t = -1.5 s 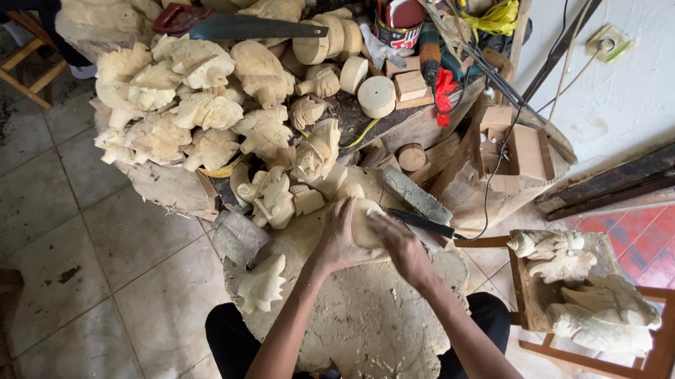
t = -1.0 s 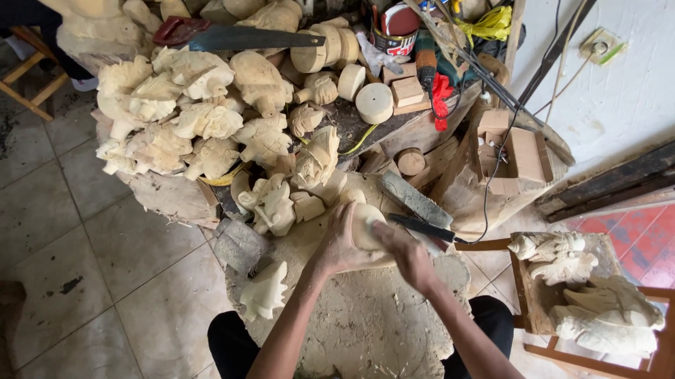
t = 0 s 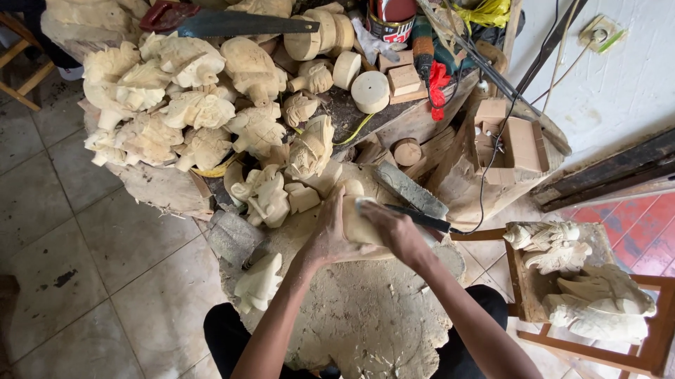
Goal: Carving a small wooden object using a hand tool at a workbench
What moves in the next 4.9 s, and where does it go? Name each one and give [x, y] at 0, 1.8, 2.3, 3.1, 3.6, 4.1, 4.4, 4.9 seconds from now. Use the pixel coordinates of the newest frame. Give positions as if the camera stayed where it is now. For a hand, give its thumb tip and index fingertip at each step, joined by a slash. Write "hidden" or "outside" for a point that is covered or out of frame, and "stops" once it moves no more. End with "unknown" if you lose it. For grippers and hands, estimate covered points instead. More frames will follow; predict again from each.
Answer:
small piece of sandpaper: [363, 203] [352, 223] hidden hidden hidden [366, 213] [369, 209] [370, 208]
left hand: [376, 251]/[347, 186] [358, 238]/[325, 225] [371, 253]/[340, 202] [356, 227]/[327, 229] [376, 254]/[344, 201] [368, 257]/[338, 208] [375, 252]/[340, 195] [376, 256]/[340, 204]
right hand: [370, 225]/[363, 221] [368, 210]/[352, 199] [360, 217]/[353, 215] [353, 237]/[349, 233] [366, 218]/[358, 217] [368, 228]/[364, 228] [373, 229]/[362, 223] [373, 228]/[364, 222]

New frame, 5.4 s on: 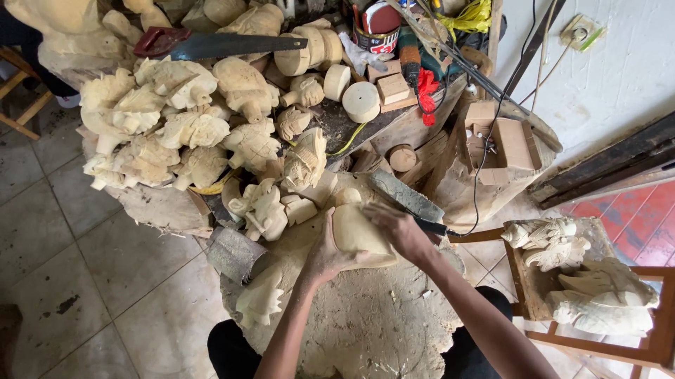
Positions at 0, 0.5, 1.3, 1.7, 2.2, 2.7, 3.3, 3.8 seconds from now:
small piece of sandpaper: [368, 210] [360, 218] [345, 233] [366, 212] [352, 210] [335, 242] [357, 224] [354, 222]
left hand: [368, 263]/[342, 227] [350, 235]/[334, 232] [374, 258]/[335, 208] [372, 263]/[334, 210] [379, 272]/[341, 218] [341, 235]/[346, 226] [371, 267]/[331, 215] [371, 271]/[331, 213]
right hand: [367, 233]/[361, 228] [365, 242]/[354, 215] [355, 239]/[346, 237] [371, 232]/[363, 228] [362, 232]/[353, 231] [346, 248]/[343, 247] [363, 244]/[355, 239] [357, 245]/[354, 230]

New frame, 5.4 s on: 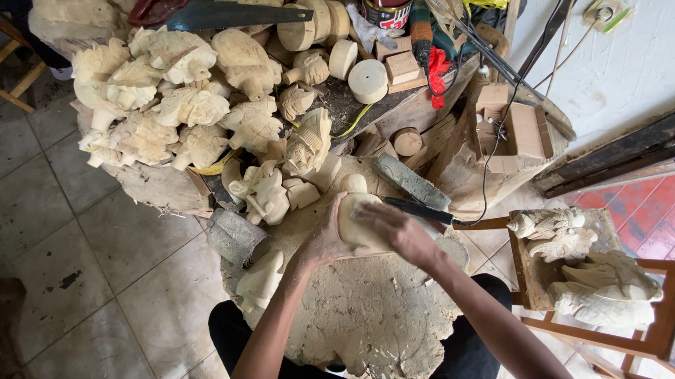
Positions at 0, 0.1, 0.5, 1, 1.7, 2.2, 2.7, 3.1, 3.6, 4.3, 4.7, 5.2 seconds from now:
small piece of sandpaper: [360, 210] [363, 199] [347, 212] [352, 213] [372, 204] [370, 199] [369, 197] [361, 203] [350, 212] hidden hidden [345, 217]
left hand: [368, 251]/[345, 191] [370, 250]/[346, 189] [361, 211]/[333, 193] [371, 258]/[363, 216] [373, 253]/[346, 192] [372, 252]/[351, 197] [373, 253]/[352, 197] [374, 253]/[346, 195] [364, 244]/[334, 202] [377, 227]/[337, 207] [369, 233]/[338, 224] [370, 246]/[336, 206]
right hand: [379, 215]/[360, 211] [371, 221]/[362, 215] [355, 227]/[347, 221] [360, 232]/[352, 220] [381, 226]/[369, 216] [375, 223]/[364, 216] [375, 220]/[365, 213] [363, 230]/[357, 219] [358, 228]/[350, 225] [356, 221]/[349, 217] [354, 228]/[346, 223] [354, 234]/[346, 230]

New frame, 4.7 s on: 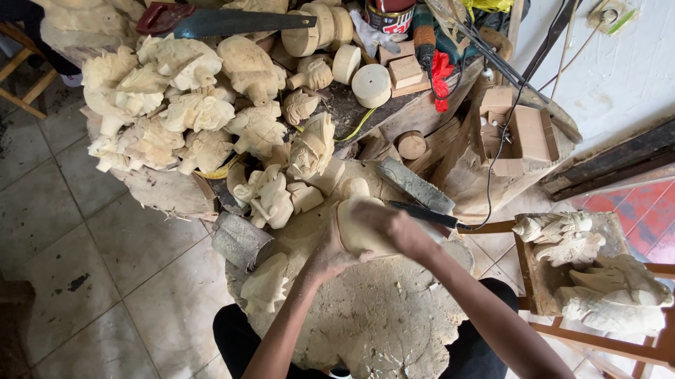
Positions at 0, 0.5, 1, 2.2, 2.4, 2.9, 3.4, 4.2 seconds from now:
small piece of sandpaper: hidden [349, 218] [354, 217] [382, 223] [384, 216] [364, 201] [353, 201] [368, 195]
left hand: [373, 235]/[342, 226] [375, 248]/[340, 208] [361, 268]/[355, 255] [381, 262]/[344, 205] [378, 268]/[349, 216] [379, 253]/[355, 219] [359, 246]/[344, 257] [386, 264]/[355, 207]
right hand: [359, 230]/[350, 225] [359, 235]/[350, 232] [380, 237]/[355, 216] [395, 244]/[378, 234] [390, 240]/[375, 230] [371, 228]/[365, 216] [355, 218]/[361, 225] [372, 223]/[362, 215]

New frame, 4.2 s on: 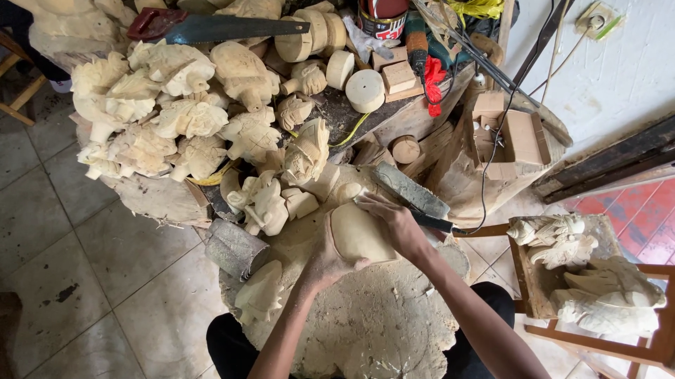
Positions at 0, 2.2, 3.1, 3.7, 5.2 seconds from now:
small piece of sandpaper: [360, 198] hidden [356, 223] [384, 201] [347, 205]
left hand: [378, 267]/[347, 209] [376, 273]/[352, 224] [372, 267]/[345, 213] [374, 272]/[338, 206] [376, 235]/[352, 192]
right hand: [363, 226]/[353, 218] [351, 232]/[348, 227] [373, 233]/[356, 226] [393, 209]/[382, 197] [357, 218]/[345, 212]

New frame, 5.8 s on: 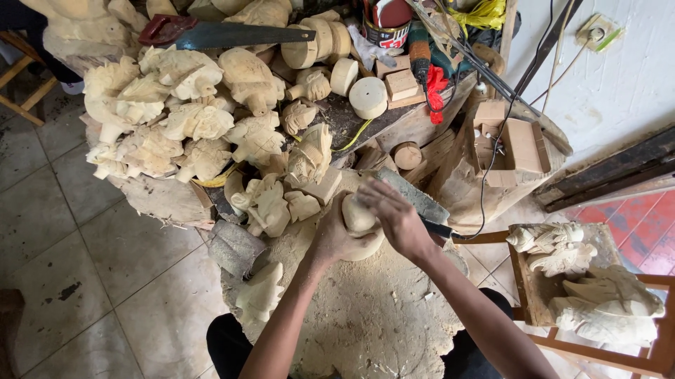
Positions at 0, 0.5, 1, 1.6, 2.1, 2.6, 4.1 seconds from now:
small piece of sandpaper: [364, 194] [366, 193] [369, 199] [372, 198] [359, 201] stops
right hand: [362, 214]/[355, 207] [370, 213]/[356, 202] [378, 215]/[369, 197] [377, 213]/[368, 194] [368, 212]/[354, 204] [367, 217]/[351, 209] [361, 225]/[346, 213]

